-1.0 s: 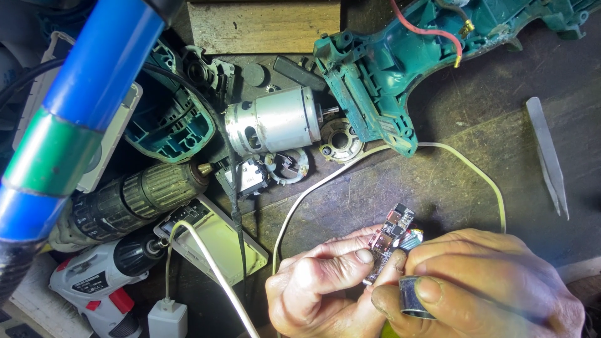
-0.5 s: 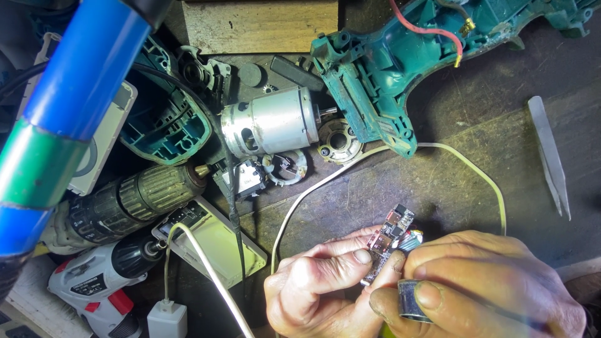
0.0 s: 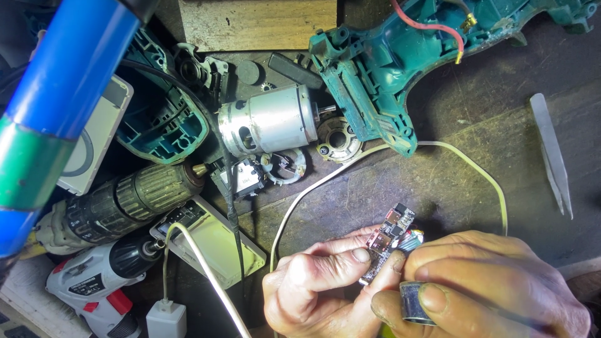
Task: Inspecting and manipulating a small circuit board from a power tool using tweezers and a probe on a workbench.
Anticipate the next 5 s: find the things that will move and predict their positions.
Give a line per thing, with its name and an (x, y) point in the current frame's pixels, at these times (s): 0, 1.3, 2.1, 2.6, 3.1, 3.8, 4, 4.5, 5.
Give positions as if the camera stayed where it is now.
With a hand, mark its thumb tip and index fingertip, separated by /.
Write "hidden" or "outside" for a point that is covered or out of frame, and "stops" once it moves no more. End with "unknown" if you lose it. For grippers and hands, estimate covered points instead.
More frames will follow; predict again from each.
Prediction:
small circuit board with attached battery: (389, 241) (394, 229) (396, 230) stops
small black magnifying loupe: (416, 302) (438, 311) hidden hidden hidden hidden hidden hidden hidden
left hand: (405, 245)/(362, 274) (394, 258)/(361, 230) (398, 258)/(366, 231) (398, 259)/(367, 225) (397, 258)/(367, 226) (400, 255)/(369, 226) (400, 254)/(369, 225) (402, 251)/(369, 229) (400, 250)/(370, 230)
right hand: (372, 288)/(420, 292) (408, 318)/(426, 294) (443, 244)/(448, 245) (250, 130)/(264, 133) (246, 146)/(260, 148) (227, 153)/(243, 153) (225, 142)/(241, 141) (206, 136)/(223, 134) (213, 140)/(231, 135)

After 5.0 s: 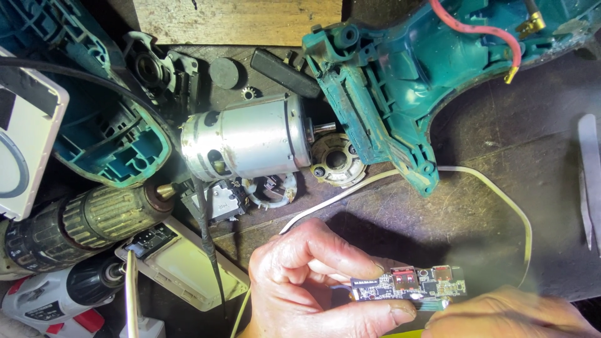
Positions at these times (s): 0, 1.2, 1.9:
small circuit board with attached battery: (408, 285) (403, 290) (398, 296)
left hand: (407, 317)/(370, 282) (404, 321)/(362, 290) (398, 331)/(364, 280)
right hand: (171, 169)/(197, 160) (590, 222)/outside outside

